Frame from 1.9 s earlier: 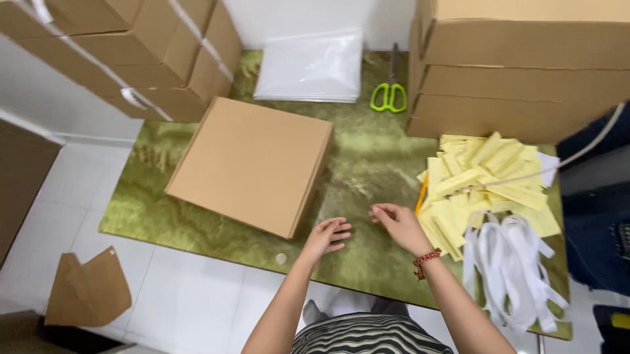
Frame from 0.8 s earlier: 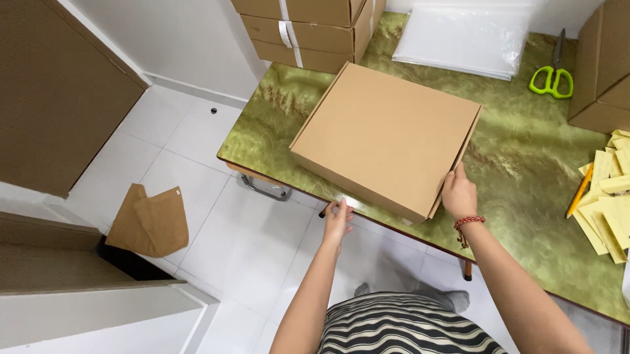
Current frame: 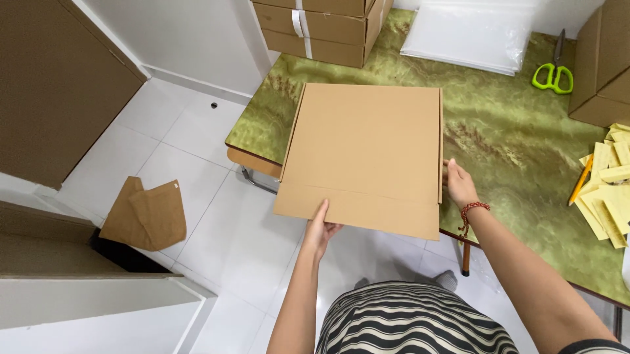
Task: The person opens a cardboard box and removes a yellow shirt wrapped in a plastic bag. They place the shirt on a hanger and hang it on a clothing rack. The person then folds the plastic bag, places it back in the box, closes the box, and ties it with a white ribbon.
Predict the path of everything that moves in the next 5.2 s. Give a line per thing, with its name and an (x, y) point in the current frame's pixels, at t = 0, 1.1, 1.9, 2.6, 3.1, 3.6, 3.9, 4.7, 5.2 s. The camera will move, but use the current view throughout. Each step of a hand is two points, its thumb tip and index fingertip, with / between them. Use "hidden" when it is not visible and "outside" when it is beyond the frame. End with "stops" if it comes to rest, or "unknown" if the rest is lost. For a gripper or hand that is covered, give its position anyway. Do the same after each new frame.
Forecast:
flat brown cardboard box with hinged lid: (364, 155) (363, 118) stops
clear plastic zip bag: hidden (367, 142) (361, 141) (361, 127) (363, 110) (375, 165) (378, 196) (388, 193) (390, 197)
yellow polo shirt: hidden (357, 100) (357, 100) (357, 100) (355, 96) (356, 105) (359, 129) (361, 141) (361, 141)
left hand: (329, 196)/(332, 205) (347, 38)/(333, 23) (331, 175)/(315, 136) (309, 121)/(292, 93) (292, 86)/(285, 77) (306, 167)/(297, 155) (314, 220)/(303, 205) (336, 273)/(339, 288) (339, 273)/(340, 286)
right hand: (445, 158)/(436, 161) (437, 151)/(440, 140) (428, 155)/(426, 149) (417, 146)/(419, 140) (433, 62)/(434, 66) (451, 168)/(441, 167) (466, 216)/(457, 215) (376, 285)/(371, 280) (345, 296)/(341, 289)

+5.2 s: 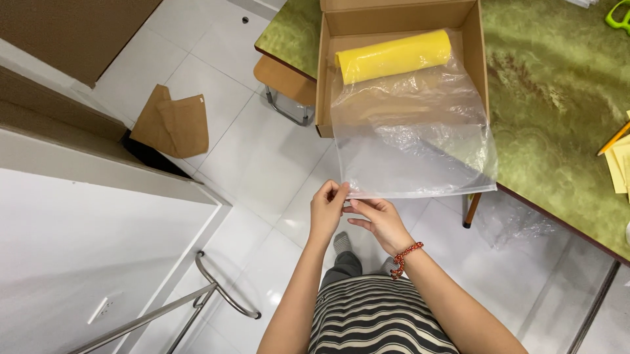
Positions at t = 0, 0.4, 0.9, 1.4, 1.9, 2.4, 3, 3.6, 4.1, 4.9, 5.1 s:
clear plastic zip bag: (411, 123) (409, 123) (408, 125) (412, 123) (412, 127) (406, 131) (419, 114) (423, 112) (419, 129) (450, 107) (452, 104)
yellow polo shirt: (394, 56) (394, 56) (394, 56) (394, 56) (394, 56) (394, 56) (394, 56) (394, 56) (394, 56) (395, 30) (401, 21)
left hand: (346, 185)/(345, 198) (344, 186)/(343, 199) (341, 185)/(339, 201) (343, 182)/(339, 197) (342, 180)/(327, 183) (447, 195)/(448, 169) (412, 113)/(387, 122) (403, 91)/(383, 100) (348, 63)/(343, 81) (323, 58)/(313, 64) (331, 50)/(317, 67)
right hand: (348, 201)/(345, 197) (361, 197)/(357, 196) (353, 206)/(352, 190) (383, 184)/(376, 179) (488, 178)/(479, 182) (492, 175)/(483, 181) (497, 149)/(538, 145) (404, 103)/(411, 97) (399, 70)/(404, 86) (392, 16)/(398, 39) (402, 10)/(400, 23)

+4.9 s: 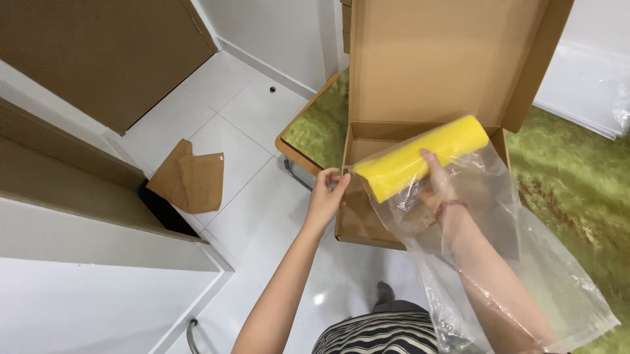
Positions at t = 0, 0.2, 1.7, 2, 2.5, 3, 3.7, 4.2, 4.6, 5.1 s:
clear plastic zip bag: (477, 241) (480, 240) (446, 212) (450, 212) (448, 226) (450, 222) (429, 173) (391, 184) (384, 198) (377, 192)
yellow polo shirt: (421, 157) (429, 156) (467, 188) (470, 203) (451, 235) (464, 215) (489, 186) (554, 205) (617, 216) outside
left hand: (348, 176)/(337, 174) (358, 172)/(341, 176) (305, 143)/(309, 143) (298, 152)/(306, 155) (351, 89)/(362, 91) (367, 89)/(371, 96) (316, 105)/(323, 115) (288, 127)/(296, 131) (311, 140)/(289, 126) (409, 200)/(419, 190)
right hand: (419, 142)/(422, 154) (429, 143)/(425, 145) (458, 178)/(472, 151) (469, 197)/(462, 158) (452, 236)/(417, 195) (462, 214)/(449, 173) (485, 180)/(477, 164) (556, 193)/(581, 169) (590, 223)/outside (624, 326)/outside

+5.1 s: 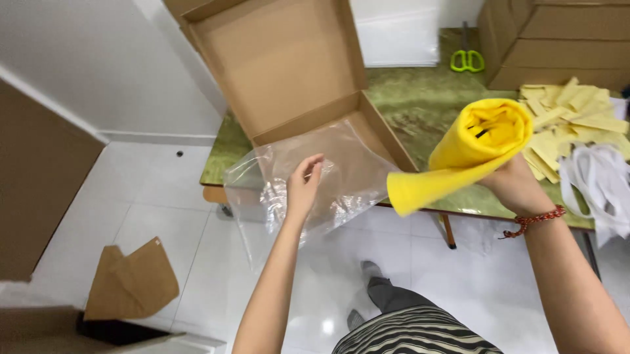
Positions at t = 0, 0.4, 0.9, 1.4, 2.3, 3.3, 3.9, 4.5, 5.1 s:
yellow polo shirt: (477, 148) (558, 244) outside outside outside outside outside outside outside
left hand: (319, 165)/(323, 155) (563, 238)/(535, 184) outside outside outside outside outside outside outside
right hand: (468, 160)/(482, 122) outside outside outside outside outside outside outside unknown

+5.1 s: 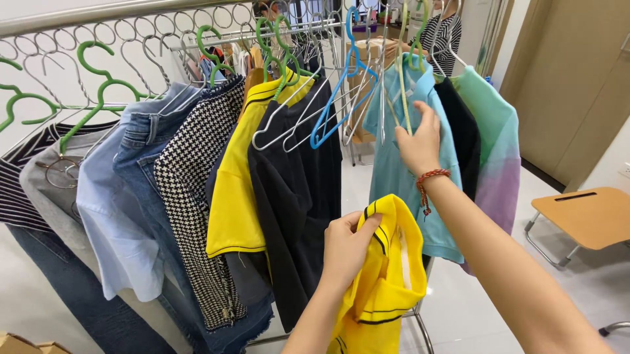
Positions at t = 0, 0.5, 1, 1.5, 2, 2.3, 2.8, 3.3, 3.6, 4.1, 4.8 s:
yellow polo shirt: (382, 275) (376, 277) (372, 287) (417, 328) (441, 347) (426, 348) (392, 345) (396, 327) (393, 325) (412, 342) (421, 339)
white wire hanger: (396, 96) (393, 87) (414, 103) (472, 216) (484, 244) (472, 268) (480, 264) (427, 280) (415, 302) (421, 299) (422, 304)
left hand: (374, 216)/(376, 221) (355, 218)/(358, 220) (361, 226)/(367, 228) (423, 252)/(433, 243) (449, 281)/(455, 284) (448, 289)/(451, 296) (413, 282)/(412, 278) (393, 272)/(399, 272) (353, 276)/(356, 282) (346, 275)/(348, 264) (341, 256)/(344, 258)
right hand: (397, 129)/(414, 102) (403, 112)/(396, 122) (442, 141)/(430, 148) (509, 322)/(490, 311) (486, 351)/(472, 340) (546, 287)/(514, 272) (526, 253)/(514, 265) (438, 248)/(436, 279) (443, 274)/(467, 297) (451, 303)/(452, 310) (450, 320)/(457, 327)

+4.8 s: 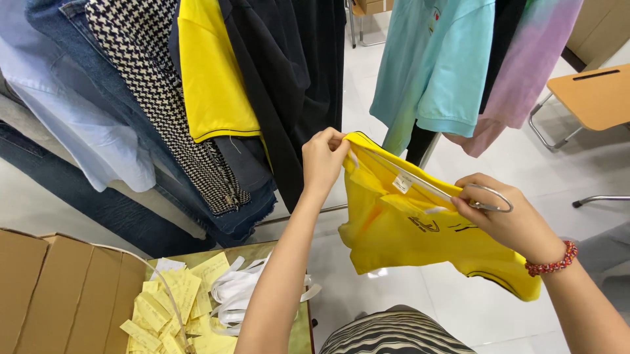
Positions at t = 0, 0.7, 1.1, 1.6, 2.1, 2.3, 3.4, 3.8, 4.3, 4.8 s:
yellow polo shirt: (423, 218) (425, 224) (418, 226) (404, 206) (416, 204) (404, 205) (437, 116) outside (394, 32) (394, 25)
white wire hanger: (428, 187) (426, 180) (443, 182) (399, 155) (379, 155) (402, 153) outside outside outside hidden
left hand: (343, 142)/(346, 144) (374, 181)/(369, 176) (380, 165)/(385, 162) (337, 144)/(342, 138) (327, 154)/(330, 146) (342, 150)/(346, 142) (348, 102)/(316, 72) (352, 102)/(328, 61) (360, 99)/(342, 62) (357, 186)/(351, 171)
right hand: (457, 201)/(462, 207) (434, 169)/(445, 172) (456, 177)/(451, 170) (525, 181)/(553, 206) (574, 174)/(576, 201) (530, 171)/(529, 162) (470, 37)/(451, 14) outside outside (374, 105)/(381, 98)

